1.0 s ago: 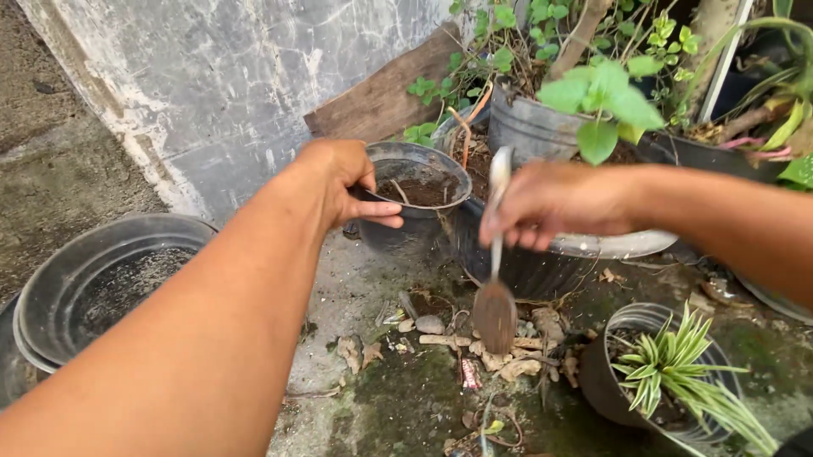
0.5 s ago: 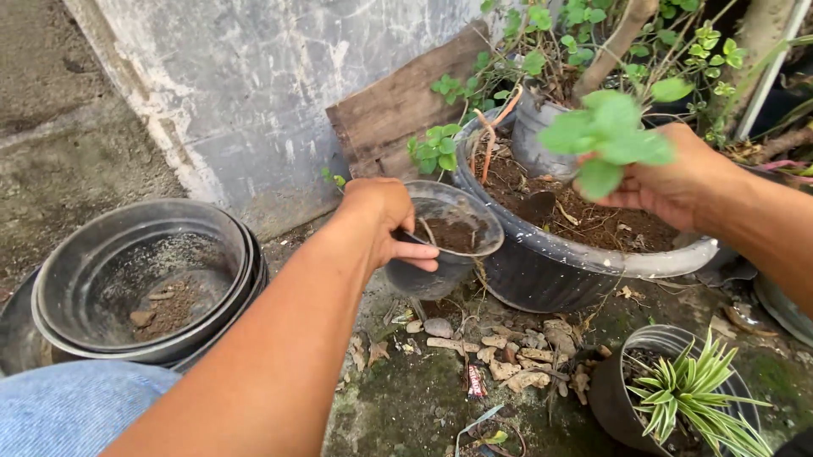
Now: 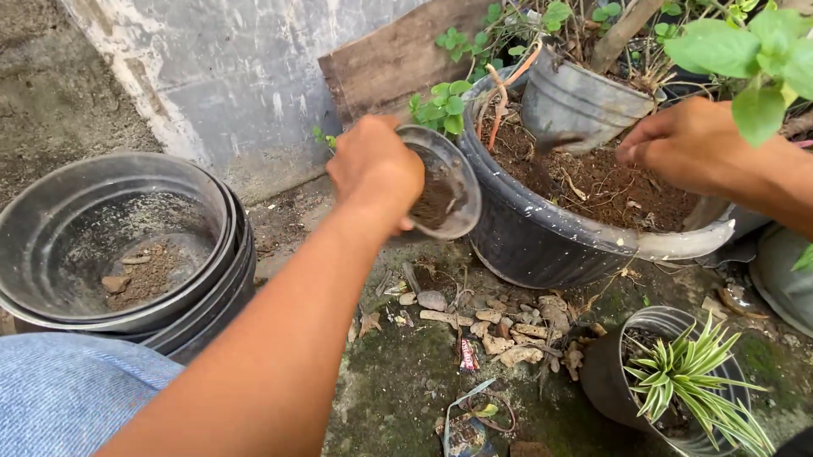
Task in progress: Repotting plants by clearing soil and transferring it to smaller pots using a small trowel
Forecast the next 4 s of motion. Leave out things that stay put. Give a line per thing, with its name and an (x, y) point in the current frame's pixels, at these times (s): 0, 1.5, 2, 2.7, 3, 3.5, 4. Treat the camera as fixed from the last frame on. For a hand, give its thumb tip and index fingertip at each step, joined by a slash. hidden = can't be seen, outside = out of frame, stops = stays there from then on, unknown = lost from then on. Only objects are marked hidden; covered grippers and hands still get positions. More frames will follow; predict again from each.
small dark plastic pot: (434, 185) (437, 186) (432, 205) (479, 236) (479, 227) (476, 227) (481, 232)
metal spoon used as a trowel: (584, 143) (482, 141) (573, 140) (578, 201) (574, 171) (556, 182) (591, 185)
left hand: (393, 163)/(404, 126) (366, 156)/(402, 170) (373, 162)/(393, 176) (427, 186)/(425, 195) (414, 176)/(423, 205) (426, 178)/(430, 194) (410, 184)/(434, 212)
right hand: (630, 157)/(628, 158) (486, 182)/(481, 200) (603, 140)/(593, 171) (595, 201)/(578, 199) (618, 176)/(593, 176) (602, 180)/(603, 192) (613, 190)/(598, 189)

